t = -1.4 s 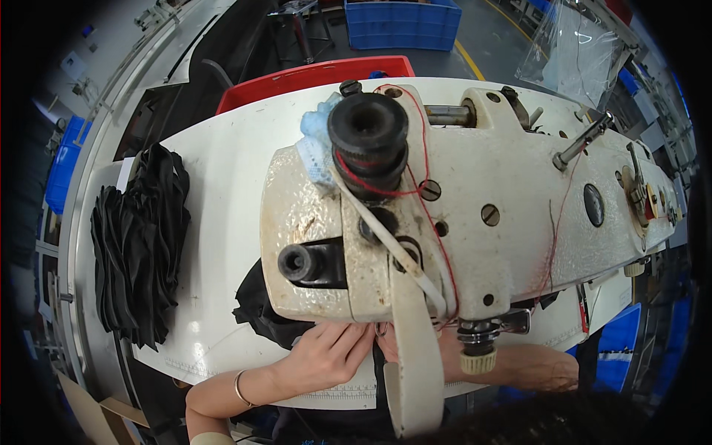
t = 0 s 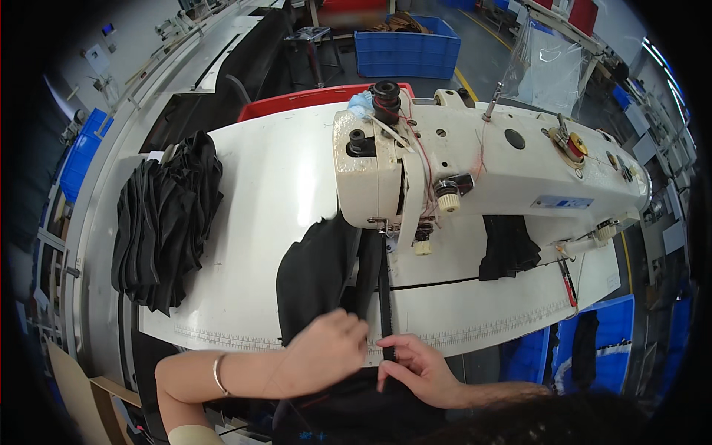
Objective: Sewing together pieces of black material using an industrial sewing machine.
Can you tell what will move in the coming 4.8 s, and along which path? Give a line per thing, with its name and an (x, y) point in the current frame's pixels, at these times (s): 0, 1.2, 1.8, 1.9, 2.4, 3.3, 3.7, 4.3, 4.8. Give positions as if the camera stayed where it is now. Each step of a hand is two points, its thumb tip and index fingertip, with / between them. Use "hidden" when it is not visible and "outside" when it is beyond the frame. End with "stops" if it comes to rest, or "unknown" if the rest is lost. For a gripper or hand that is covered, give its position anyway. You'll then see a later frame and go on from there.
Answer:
black fabric pouch piece: (320, 278) (333, 297) (330, 296) (330, 298) (332, 298) (301, 231) (291, 215) (289, 218) (301, 214)
narrow black zipper strip: (385, 306) (384, 318) (382, 317) (383, 317) (383, 317) (379, 302) (385, 307) (398, 309) (405, 328)
left hand: (353, 367)/(354, 361) (362, 364)/(373, 352) (353, 367)/(373, 347) (357, 368)/(375, 347) (362, 363)/(374, 345) (362, 288)/(373, 275) (348, 290)/(364, 276) (350, 291)/(369, 273) (353, 275)/(370, 259)
right hand: (384, 375)/(377, 353) (402, 382)/(392, 363) (399, 385)/(390, 364) (398, 386)/(390, 365) (399, 388)/(390, 365) (389, 315)/(376, 295) (396, 314)/(385, 295) (400, 303)/(395, 284) (393, 291)/(382, 271)

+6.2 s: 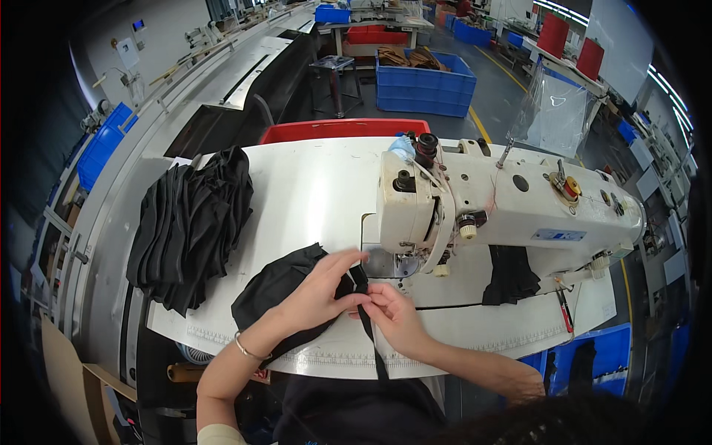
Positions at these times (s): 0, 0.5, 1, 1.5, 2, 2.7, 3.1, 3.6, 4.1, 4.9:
black fabric pouch piece: (284, 295) (291, 282) (309, 240) (308, 237) (330, 246) (341, 262) (326, 264) (318, 264) (312, 256) (306, 263)
narrow black zipper strip: (372, 339) (368, 336) (381, 345) (389, 341) (395, 311) (395, 342) (395, 342) (395, 346) (398, 340) (395, 339)
left hand: (363, 292)/(362, 261) (361, 283)/(369, 270) (388, 262)/(393, 236) (357, 267)/(368, 246) (284, 280)/(299, 265) (335, 280)/(335, 259) (347, 302)/(344, 290) (355, 300)/(368, 277) (365, 286)/(370, 273) (366, 297)/(374, 289)
right hand: (369, 298)/(365, 295) (387, 335)/(373, 320) (406, 310)/(394, 298) (412, 334)/(397, 314) (384, 386)/(382, 370) (358, 304)/(355, 294) (377, 300)/(371, 286) (386, 319)/(385, 294) (399, 332)/(392, 302) (411, 305)/(393, 295)

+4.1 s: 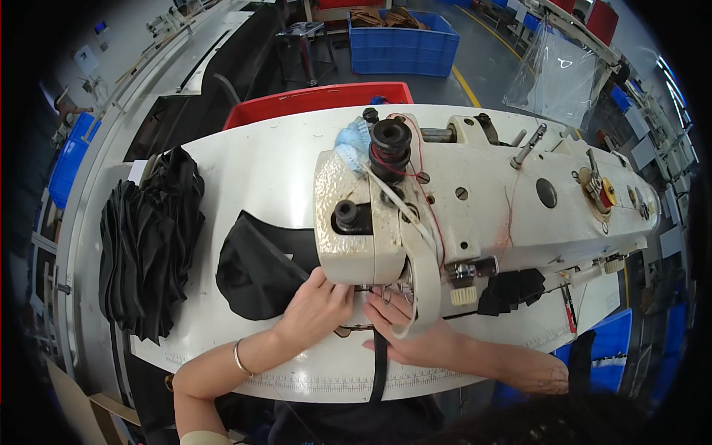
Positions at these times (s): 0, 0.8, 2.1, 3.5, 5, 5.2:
black fabric pouch piece: (270, 268) (263, 279) (241, 289) (263, 275) (277, 266) (275, 266)
narrow black zipper strip: (380, 350) (376, 352) (365, 357) (362, 352) stops
left hand: (336, 296)/(340, 281) (337, 311)/(346, 302) (345, 328)/(351, 300) (338, 322)/(352, 298) (351, 303)/(364, 286) (346, 303)/(359, 283)
right hand: (380, 344)/(368, 314) (391, 316)/(369, 307) (385, 340)/(387, 339) (380, 320)/(365, 310) (391, 320)/(380, 302) (388, 318)/(375, 302)

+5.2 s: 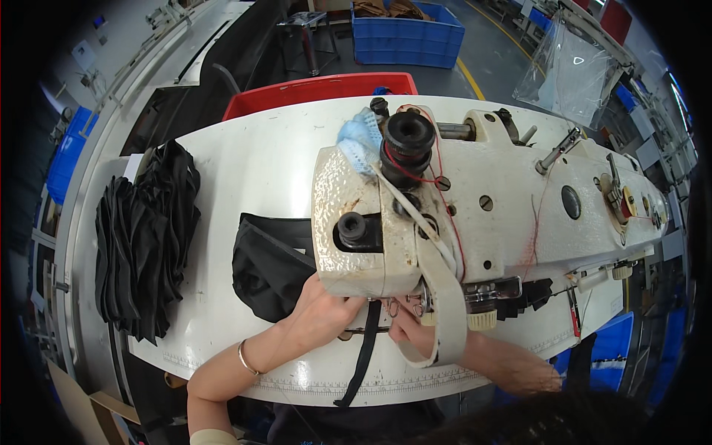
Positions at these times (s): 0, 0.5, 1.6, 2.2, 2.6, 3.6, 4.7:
black fabric pouch piece: (277, 265) (286, 274) (282, 289) (273, 297) (271, 285) (329, 328) (326, 313)
narrow black zipper strip: (366, 349) (365, 353) (367, 354) (369, 362) (371, 357) (383, 344) (380, 338)
left hand: (352, 305)/(367, 285) (356, 318)/(359, 302) (350, 320)/(369, 300) (352, 334)/(367, 319) (358, 320)/(370, 306) (350, 410)/(361, 408) (278, 342)/(300, 332)
right hand: (395, 321)/(382, 304) (399, 329)/(384, 313) (397, 335)/(383, 322) (398, 337)/(380, 327) (400, 329)/(377, 315) (399, 400)/(388, 387) (404, 401)/(394, 389)

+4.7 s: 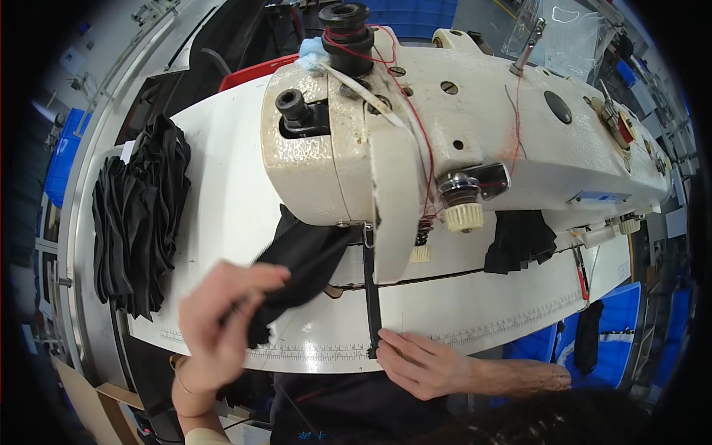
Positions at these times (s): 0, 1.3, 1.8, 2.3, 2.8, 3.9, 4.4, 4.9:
black fabric pouch piece: (303, 261) (318, 295) (303, 300) hidden hidden (266, 220) (273, 176) (280, 172)
narrow black zipper strip: (373, 298) (372, 297) (368, 291) hidden hidden hidden (280, 103) (285, 103)
left hand: (253, 296)/(275, 283) (358, 369)/(370, 350) (352, 329)/(363, 307) (331, 265)/(340, 246) (336, 294)/(352, 277) (336, 294)/(362, 267) (340, 252)/(351, 233) (344, 249)/(354, 229)
right hand: (402, 368)/(390, 354) (403, 373)/(390, 355) (401, 341)/(395, 326) (392, 298)/(391, 286) (411, 297)/(404, 277) (403, 282)/(386, 261) (399, 267)/(379, 247) (404, 265)/(386, 247)

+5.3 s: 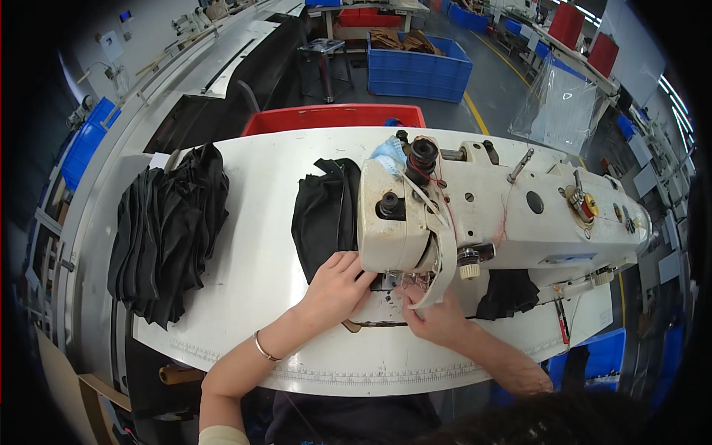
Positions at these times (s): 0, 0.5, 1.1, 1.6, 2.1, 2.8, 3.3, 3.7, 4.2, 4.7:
black fabric pouch piece: (328, 217) (304, 266) (301, 282) (318, 294) (333, 311) (336, 283) (339, 283) (327, 302) (305, 275) (303, 283)
narrow black zipper strip: (349, 184) (328, 241) (348, 287) (372, 334) (381, 332) (385, 309) (387, 304) (384, 308) (374, 322) hidden
left hand: (363, 291)/(371, 273) (360, 311)/(357, 303) (310, 350)/(323, 347) (363, 298)/(372, 275) (378, 291)/(386, 256) (356, 365)/(374, 331) (340, 340)/(364, 321) (365, 352)/(380, 329) (358, 320)/(378, 304) (359, 329)/(376, 315)
right hand: (405, 310)/(402, 293) (383, 296)/(375, 307) (368, 319)/(349, 304) (388, 339)/(376, 320) (390, 325)/(376, 308) (415, 308)/(406, 290) (398, 350)/(391, 339) (401, 360)/(395, 345) (407, 328)/(391, 320) (403, 343)/(390, 323)

